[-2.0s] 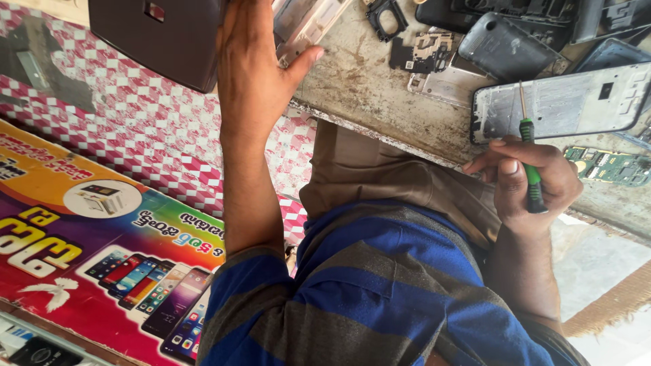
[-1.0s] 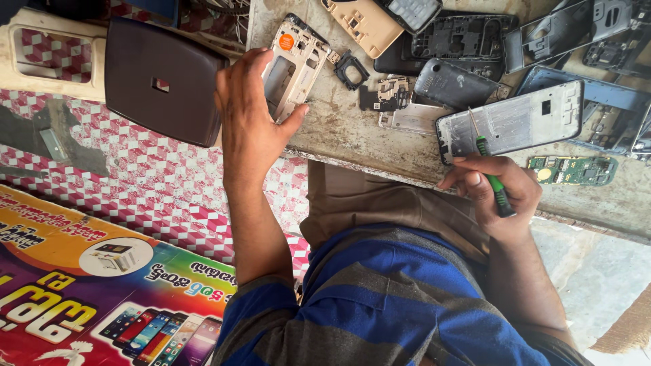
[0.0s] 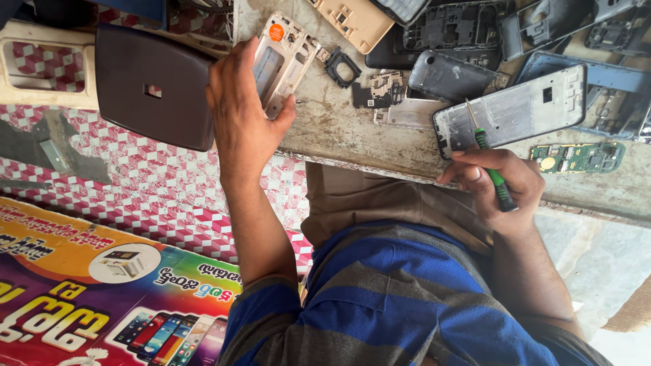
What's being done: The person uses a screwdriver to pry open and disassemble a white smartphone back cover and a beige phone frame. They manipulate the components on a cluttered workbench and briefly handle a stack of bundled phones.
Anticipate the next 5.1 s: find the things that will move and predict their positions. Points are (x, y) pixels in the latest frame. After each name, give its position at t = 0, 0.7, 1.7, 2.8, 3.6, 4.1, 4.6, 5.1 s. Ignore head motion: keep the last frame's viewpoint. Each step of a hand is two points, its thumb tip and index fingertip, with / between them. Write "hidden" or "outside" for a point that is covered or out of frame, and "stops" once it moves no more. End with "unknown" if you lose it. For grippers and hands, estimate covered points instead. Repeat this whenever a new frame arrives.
green-handled screwdriver: (487, 159) (484, 163) (483, 165) (456, 226) (537, 166) (562, 165) (565, 172) (556, 164)
beige phone frame with orange sticker: (282, 63) (263, 66) (258, 72) stops
silver-white phone back plate: (511, 111) (511, 111) (509, 121) (481, 155) (459, 147) (462, 124) (473, 141) (442, 100)
left hand: (290, 100)/(249, 40) (281, 100)/(240, 49) (446, 139)/(456, 114) (443, 181)/(446, 137) (415, 140)/(419, 117) (395, 122)/(388, 102) (426, 154)/(434, 119) (412, 133)/(408, 104)
right hand: (470, 164)/(460, 156) (465, 172)/(452, 161) (468, 167)/(460, 150) (434, 219)/(438, 208) (496, 154)/(531, 151) (514, 148)/(541, 150) (507, 162)/(541, 158) (526, 164)/(535, 153)

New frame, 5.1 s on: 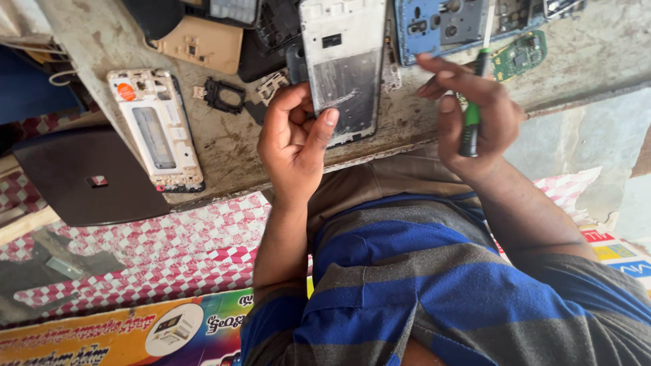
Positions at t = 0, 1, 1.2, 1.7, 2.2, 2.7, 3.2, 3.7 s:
green-handled screwdriver: (478, 81) (409, 103) (405, 87) (381, 70) (397, 101) (380, 66) (371, 61) (361, 64)
silver-white phone back plate: (344, 66) (306, 72) (295, 66) (295, 71) (297, 70) (288, 78) (296, 82) (297, 85)
left hand: (331, 114)/(312, 88) (313, 122)/(286, 97) (305, 115)/(276, 93) (318, 111)/(290, 84) (318, 115)/(289, 91) (309, 118)/(282, 78) (304, 112)/(285, 87) (301, 114)/(287, 94)
right hand: (450, 94)/(453, 80) (391, 133)/(395, 111) (379, 121)/(386, 94) (357, 113)/(360, 74) (368, 135)/(375, 107) (372, 107)/(358, 75) (371, 99)/(347, 73) (359, 98)/(339, 68)

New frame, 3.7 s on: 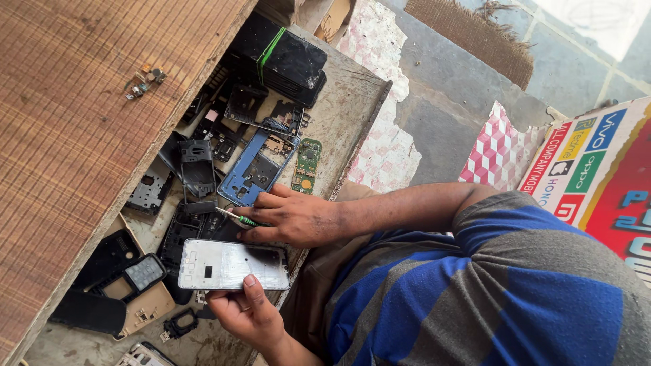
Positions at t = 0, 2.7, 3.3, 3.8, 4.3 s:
green-handled screwdriver: (252, 223) hidden hidden hidden (287, 174)
silver-white phone back plate: (234, 265) (241, 244) (252, 240) stops
bundle of phone screens with green band: (277, 59) hidden (331, 136) (291, 166) (305, 199)
left hand: (247, 280)/(231, 276) (255, 269)/(225, 266) (293, 256)/(257, 251) (320, 231)/(238, 214) (326, 235)/(257, 218)

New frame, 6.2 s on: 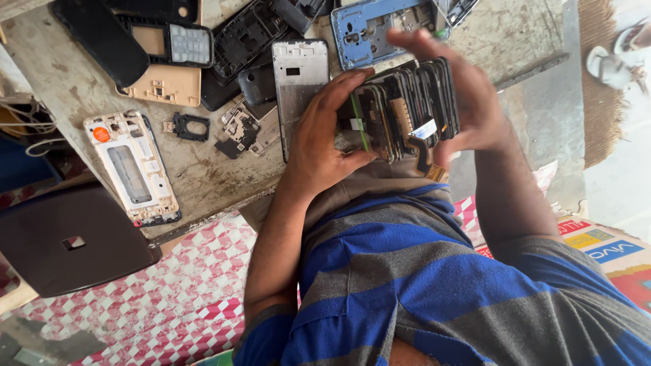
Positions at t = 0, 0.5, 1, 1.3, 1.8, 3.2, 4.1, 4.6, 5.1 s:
green-handled screwdriver: (440, 35) (396, 134) (398, 131) (444, 109) (429, 101) (476, 50) (393, 30) (385, 31) (387, 36)
bundle of phone screens with green band: (402, 110) (354, 124) (358, 128) (377, 122) (381, 124) (319, 100) (257, 110) (274, 104) (274, 121)
left hand: (383, 153)/(358, 78) (376, 149)/(348, 83) (373, 150)/(351, 85) (372, 150)/(351, 79) (377, 150)/(357, 78) (331, 159)/(304, 84) (250, 170)/(288, 80) (270, 152)/(300, 100) (270, 180)/(313, 91)
right hand: (443, 171)/(428, 34) (495, 252)/(373, 156) (474, 214)/(372, 149) (542, 207)/(399, 136) (518, 189)/(400, 124) (471, 76)/(469, 30) (405, 42)/(375, 26) (394, 53)/(376, 29) (383, 65)/(392, 26)

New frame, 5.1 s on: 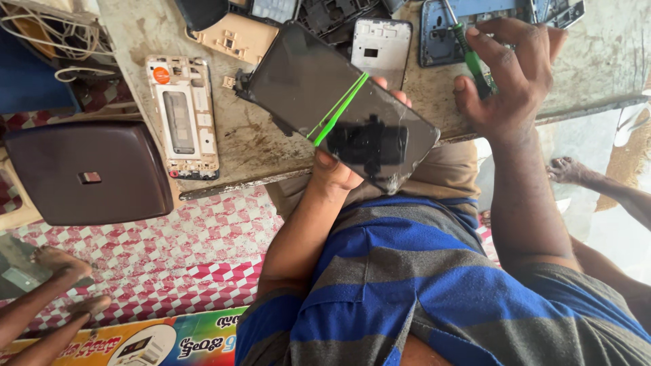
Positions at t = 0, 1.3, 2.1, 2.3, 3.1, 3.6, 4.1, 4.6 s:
green-handled screwdriver: (466, 46) (452, 54) stops
bundle of phone screens with green band: (339, 107) (377, 103) (379, 130) (379, 133) (375, 84) (359, 84) (325, 93) (354, 107)
left hand: (325, 163)/(381, 84) (386, 162)/(373, 91) (388, 188)/(384, 96) (389, 197)/(392, 104) (398, 149)/(390, 114) (375, 144)/(368, 89) (325, 151)/(358, 86) (351, 169)/(356, 115)
right hand: (455, 74)/(475, 37) (436, 187)/(451, 70) (446, 171)/(400, 113) (442, 175)/(399, 107) (405, 152)/(440, 64) (413, 160)/(433, 61) (477, 129)/(465, 69) (489, 106)/(483, 87)

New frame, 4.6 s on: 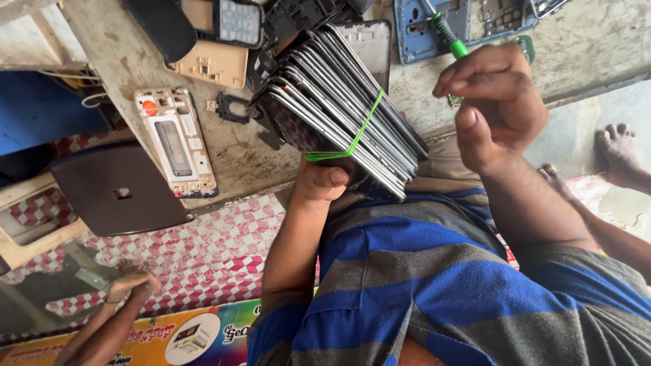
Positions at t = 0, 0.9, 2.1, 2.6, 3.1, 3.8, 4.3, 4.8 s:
green-handled screwdriver: (446, 33) (446, 33) (446, 33) (446, 33) (446, 33) (446, 33) (384, 49) (379, 37)
beige phone frame with orange sticker: (176, 142) (176, 142) (176, 142) (176, 142) (176, 142) (176, 142) (161, 108) (143, 92)
silver-white phone back plate: (364, 59) (364, 59) (364, 59) (364, 59) (364, 59) (364, 59) (326, 92) (309, 72)
bundle of phone screens with green band: (341, 114) (364, 112) outside hidden hidden hidden hidden hidden
green circuit board: (514, 51) (514, 51) (514, 51) (514, 51) (514, 51) (514, 51) (465, 40) (414, 29)
blue phone frame: (463, 20) (463, 20) (463, 20) (463, 20) (463, 20) (463, 20) (396, 22) hidden
black and copper antenna plate: (277, 124) (277, 124) (277, 124) (277, 124) (277, 124) (277, 124) (279, 105) (261, 80)
small dark gray back cover: (303, 73) (303, 73) (303, 73) (303, 73) (303, 73) (303, 73) (300, 79) (283, 56)
tan phone back cover: (211, 64) (211, 64) (211, 64) (211, 64) (211, 64) (211, 64) (203, 55) (194, 45)
left hand: (342, 177)/(345, 120) (382, 176)/(375, 131) (379, 212)/(373, 176) (332, 215)/(320, 189) (342, 199)/(334, 181) (284, 172)/(238, 125) (299, 131)/(263, 87) (278, 102)/(241, 62)
right hand: (469, 110)/(465, 86) (419, 196)/(427, 81) outside outside unknown

